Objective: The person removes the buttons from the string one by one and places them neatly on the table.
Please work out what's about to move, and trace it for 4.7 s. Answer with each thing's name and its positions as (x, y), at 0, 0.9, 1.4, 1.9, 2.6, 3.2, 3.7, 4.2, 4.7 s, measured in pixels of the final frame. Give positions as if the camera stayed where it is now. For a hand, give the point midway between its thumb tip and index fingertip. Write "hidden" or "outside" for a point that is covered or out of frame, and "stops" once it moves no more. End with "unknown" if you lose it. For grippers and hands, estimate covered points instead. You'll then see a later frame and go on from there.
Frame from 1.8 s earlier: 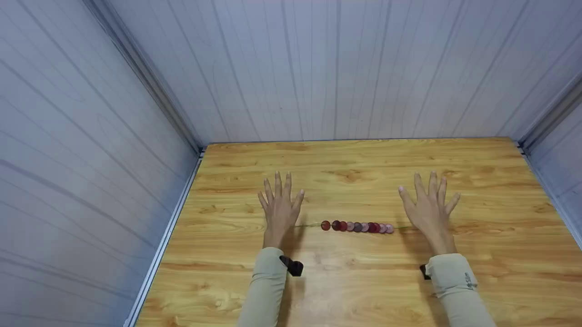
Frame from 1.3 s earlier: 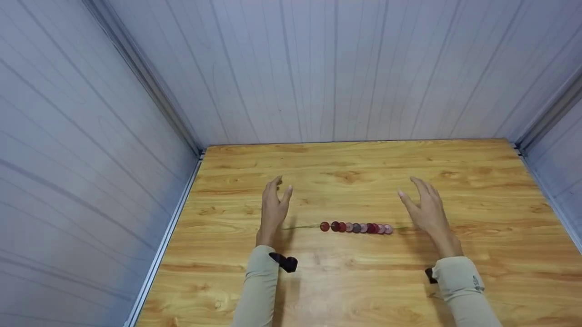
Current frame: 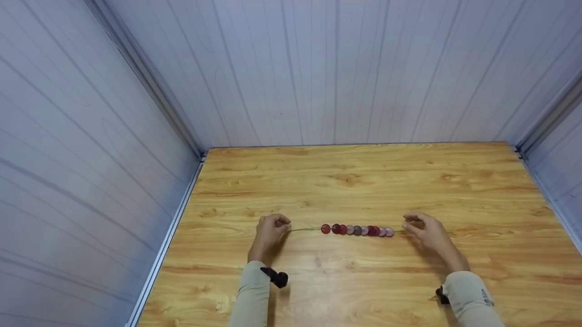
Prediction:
left hand: (287, 222) (289, 228) (286, 225) (276, 220) (271, 214) (277, 218) (279, 221) (283, 222) (287, 223)

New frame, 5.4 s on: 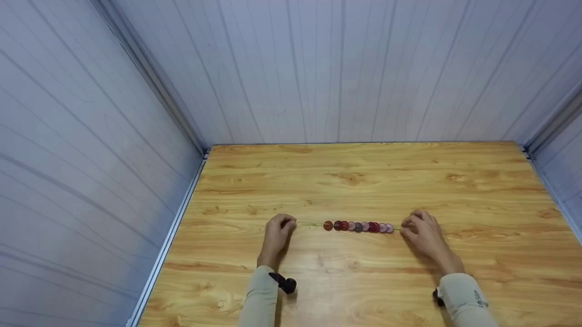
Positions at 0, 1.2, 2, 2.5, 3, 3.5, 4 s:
right hand: (400, 225) (396, 225) (389, 224) (386, 226) (390, 226) (394, 227) (399, 227)

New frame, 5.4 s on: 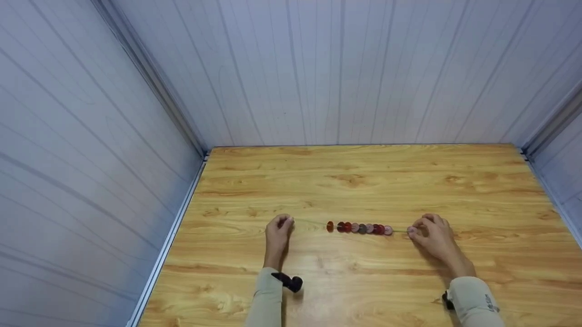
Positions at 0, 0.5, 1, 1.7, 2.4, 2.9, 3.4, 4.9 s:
pink button: (411, 231) (416, 232) (418, 232) (426, 229) (444, 221) (448, 221) stops
right hand: (409, 228) (413, 229) (415, 229) (423, 225) (441, 217) (445, 217) (445, 217) (406, 211)

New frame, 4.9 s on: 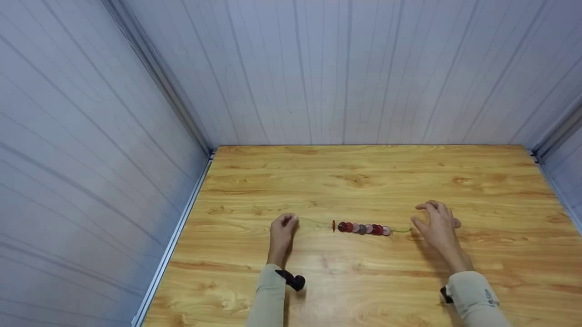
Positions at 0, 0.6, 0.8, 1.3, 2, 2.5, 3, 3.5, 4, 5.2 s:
pink button: (387, 231) (387, 231) (387, 231) (387, 231) (386, 231) (390, 232) (394, 233) (397, 233) (402, 232) (414, 233)
right hand: (412, 212) (394, 218) (390, 219) (382, 225) (381, 229) (384, 230) (389, 230) (392, 230) (397, 230) (410, 230)

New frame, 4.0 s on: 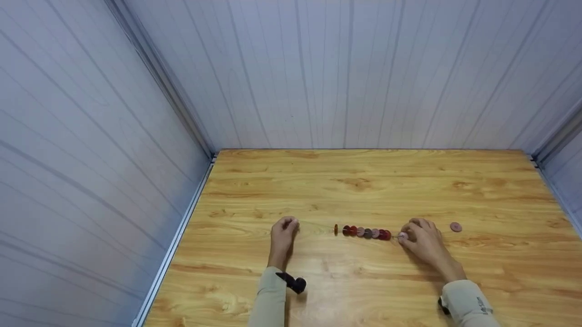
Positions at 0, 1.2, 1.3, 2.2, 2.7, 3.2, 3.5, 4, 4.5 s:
pink button: (403, 236) (415, 237) (416, 237) (423, 237) (426, 238) (429, 238) (434, 233) (440, 228) (441, 226)
right hand: (398, 234) (411, 234) (412, 234) (419, 235) (420, 234) (425, 234) (429, 229) (436, 224) (435, 222)

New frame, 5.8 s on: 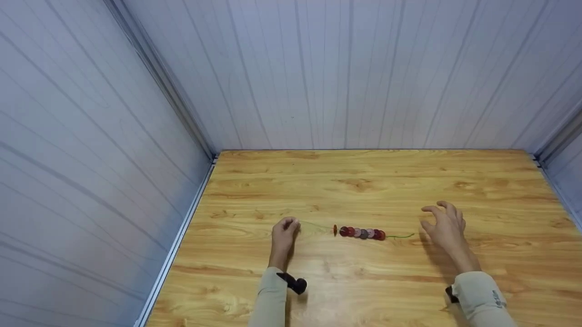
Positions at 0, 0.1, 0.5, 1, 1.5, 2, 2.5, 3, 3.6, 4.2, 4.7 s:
red button: (382, 235) (382, 235) (382, 235) (382, 235) (382, 235) (383, 235) (386, 235) (390, 236) (395, 237) (399, 237) (403, 237)
right hand: (420, 214) (413, 215) (396, 218) (384, 226) (378, 233) (377, 233) (381, 235) (386, 236) (392, 236) (395, 236) (399, 236)

